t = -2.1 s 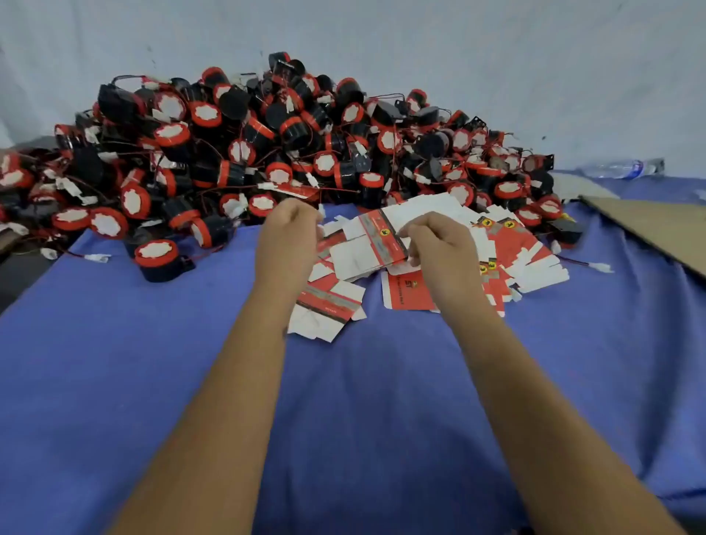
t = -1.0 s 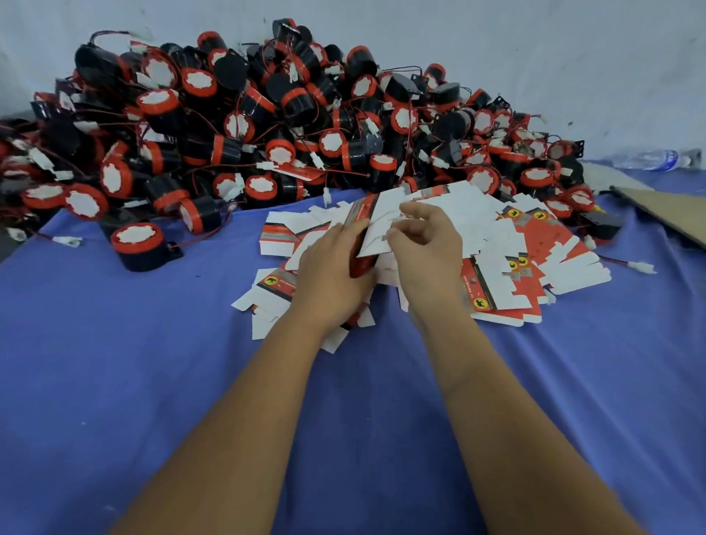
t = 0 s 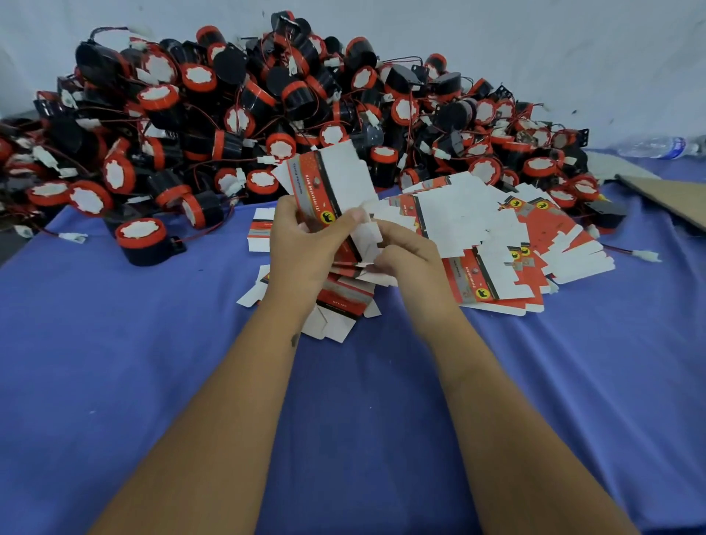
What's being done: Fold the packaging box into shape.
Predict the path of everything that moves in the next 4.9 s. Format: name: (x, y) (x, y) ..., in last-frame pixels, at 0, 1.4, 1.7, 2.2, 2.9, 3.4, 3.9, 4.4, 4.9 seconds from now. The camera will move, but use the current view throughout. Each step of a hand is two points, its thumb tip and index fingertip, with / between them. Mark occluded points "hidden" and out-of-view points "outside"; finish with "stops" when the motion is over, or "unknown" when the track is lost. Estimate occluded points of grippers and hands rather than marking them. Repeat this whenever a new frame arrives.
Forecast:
red and white packaging box: (329, 199) (377, 208) (368, 205) (356, 222) (363, 232) (377, 236) (372, 235) stops
left hand: (357, 211)/(329, 202) (383, 235)/(362, 188) (372, 226)/(343, 189) (330, 205)/(343, 191) (323, 200)/(358, 193) (332, 201)/(369, 195) (342, 217)/(356, 193) (345, 219)/(358, 189) (341, 219)/(349, 207)
right hand: (379, 259)/(352, 228) (376, 250)/(373, 256) (370, 246)/(368, 229) (366, 251)/(386, 180) (373, 220)/(382, 197) (376, 232)/(391, 206) (414, 209)/(386, 197) (388, 230)/(388, 202) (384, 234)/(399, 205)

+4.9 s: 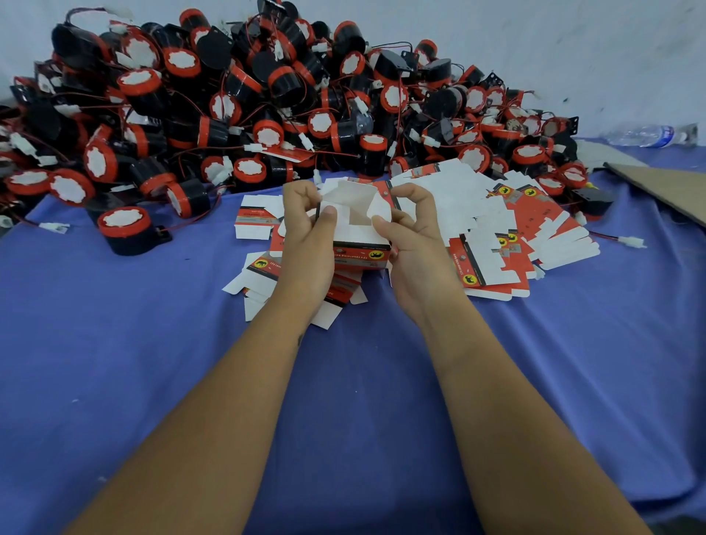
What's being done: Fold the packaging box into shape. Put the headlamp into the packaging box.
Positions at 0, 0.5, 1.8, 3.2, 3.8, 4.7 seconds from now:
red and white packaging box: (357, 224) (357, 223) (352, 213) (380, 215) (349, 180) (194, 189)
pile of flat box blanks: (466, 229) (466, 229) (466, 229) (466, 229) (466, 229) (481, 229)
left hand: (327, 205)/(334, 192) (328, 206)/(343, 167) (339, 212)/(343, 175) (383, 235)/(381, 182) (371, 214)/(328, 165) (219, 215)/(156, 203)
right hand: (370, 220)/(385, 190) (372, 225)/(383, 184) (386, 207)/(379, 185) (384, 212)/(392, 193) (386, 206)/(388, 180) (364, 236)/(349, 215)

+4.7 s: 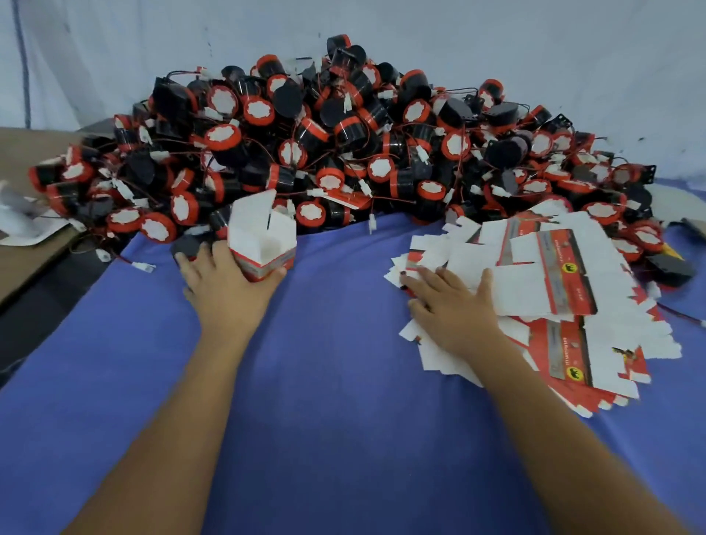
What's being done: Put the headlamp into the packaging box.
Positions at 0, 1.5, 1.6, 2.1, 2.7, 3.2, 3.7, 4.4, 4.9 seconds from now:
red and white packaging box: (263, 240) (360, 266) (360, 275) (364, 276) (356, 271) (369, 278) (371, 280) (370, 277) (375, 275)
black and red headlamp: hidden (408, 259) (386, 266) (358, 270) (356, 271) (361, 278) (366, 284) stops
pile of flat box blanks: (541, 303) (559, 318) stops
left hand: (283, 267)/(228, 251) (373, 300)/(347, 267) (375, 307)/(351, 278) (369, 302)/(352, 267) (360, 293)/(341, 255) (361, 311)/(349, 263) (362, 315)/(358, 270) (374, 280)/(372, 264) (379, 279)/(382, 278)
right hand: (416, 295)/(403, 269) (393, 272)/(431, 238) (374, 286)/(401, 245) (366, 285)/(370, 268) (367, 293)/(370, 263) (434, 263)/(462, 263) (387, 281)/(388, 285) (384, 285)/(374, 259) (386, 265)/(375, 277)

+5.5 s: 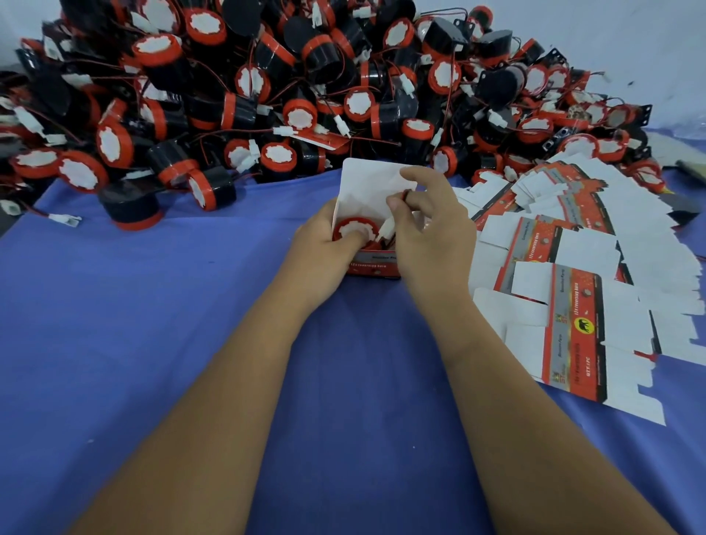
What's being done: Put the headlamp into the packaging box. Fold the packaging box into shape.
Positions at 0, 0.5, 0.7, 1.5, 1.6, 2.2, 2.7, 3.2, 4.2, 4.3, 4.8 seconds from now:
red and white packaging box: (370, 234) (368, 230) (365, 229) (358, 249) (357, 247) (361, 246) (364, 241) (369, 238) (136, 249) (74, 245) outside
left hand: (363, 226)/(368, 198) (358, 220)/(351, 201) (359, 219)/(340, 196) (314, 210)/(339, 207) (334, 221)/(348, 212) (345, 226)/(351, 205) (352, 247)/(351, 238) (358, 249)/(364, 245) (170, 257)/(152, 216) (94, 250)/(81, 210) (440, 275)/(454, 290)
right hand: (396, 197)/(399, 170) (394, 222)/(406, 188) (388, 230)/(390, 202) (392, 220)/(373, 215) (375, 235)/(365, 217) (368, 229)/(367, 205) (383, 228)/(377, 228) (394, 245)/(389, 241) (367, 249)/(350, 246) (378, 253)/(364, 244) (502, 189)/(512, 148)

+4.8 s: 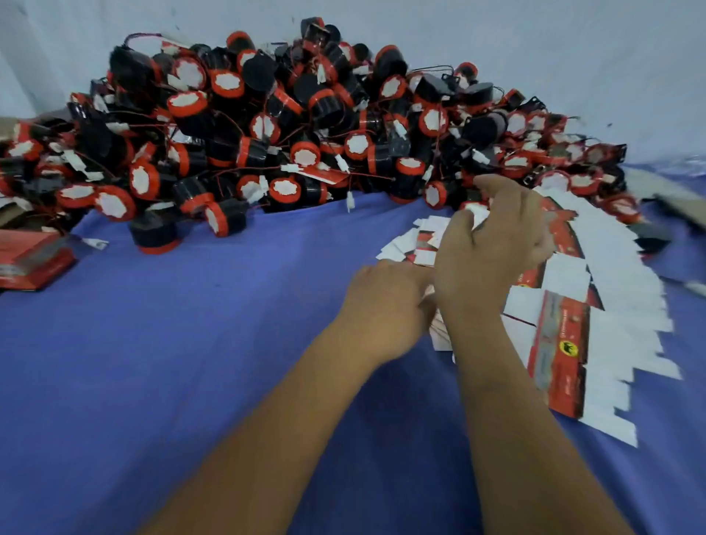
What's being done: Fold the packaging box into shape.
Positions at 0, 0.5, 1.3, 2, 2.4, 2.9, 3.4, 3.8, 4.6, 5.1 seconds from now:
red and white packaging box: (555, 351) (404, 286) (337, 270) (346, 276) (328, 260) (315, 254) (336, 224) (348, 228) (334, 242) (336, 247)
pile of flat box blanks: (557, 276) (543, 287) (536, 285) stops
left hand: (421, 292)/(433, 305) (349, 266)/(347, 266) (367, 287)/(347, 250) (374, 290)/(356, 252) (343, 290)/(338, 250) (275, 259)/(275, 230) (345, 259)/(341, 216) (352, 245)/(338, 210) (306, 239)/(329, 216) (299, 236)/(317, 216)
right hand: (469, 217)/(477, 183) (448, 241)/(448, 218) (399, 275)/(395, 265) (382, 288)/(379, 255) (387, 277)/(393, 257) (373, 273)/(383, 258) (359, 247)/(380, 237) (363, 240)/(388, 240) (363, 268)/(366, 199) (355, 268)/(351, 220)

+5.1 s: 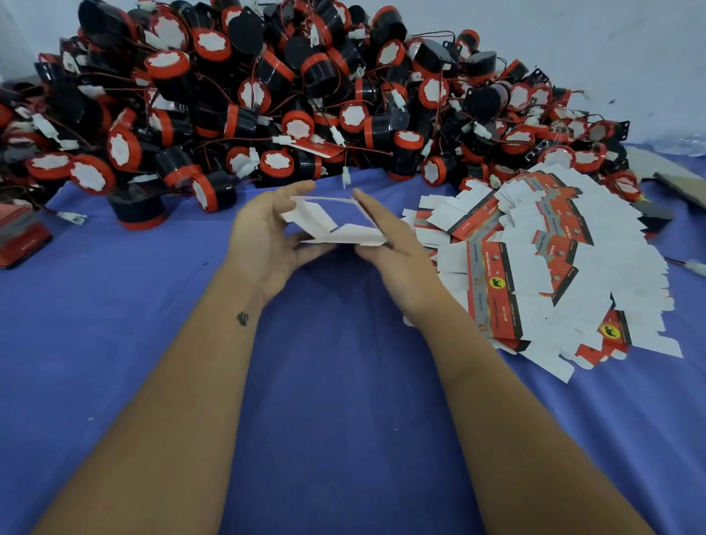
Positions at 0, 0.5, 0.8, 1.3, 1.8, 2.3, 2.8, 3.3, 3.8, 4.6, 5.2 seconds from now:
red and white packaging box: (336, 221) (349, 214) (371, 216) (361, 222) (366, 235) (364, 233) (356, 228) (362, 233) (358, 234) (350, 207) (219, 177)
left hand: (296, 210)/(315, 189) (340, 197)/(333, 176) (352, 182)/(358, 152) (334, 203)/(353, 167) (344, 219)/(370, 219) (349, 222)/(355, 187) (348, 225)/(346, 191) (352, 231)/(351, 198) (349, 226)/(346, 202) (354, 206)/(335, 190) (237, 182)/(218, 192)
right hand: (356, 245)/(351, 194) (362, 206)/(354, 193) (368, 210)/(387, 185) (394, 193)/(381, 175) (364, 223)/(361, 202) (371, 235)/(371, 201) (388, 230)/(376, 200) (386, 241)/(372, 208) (379, 239)/(370, 209) (384, 216)/(380, 190) (299, 238)/(289, 224)

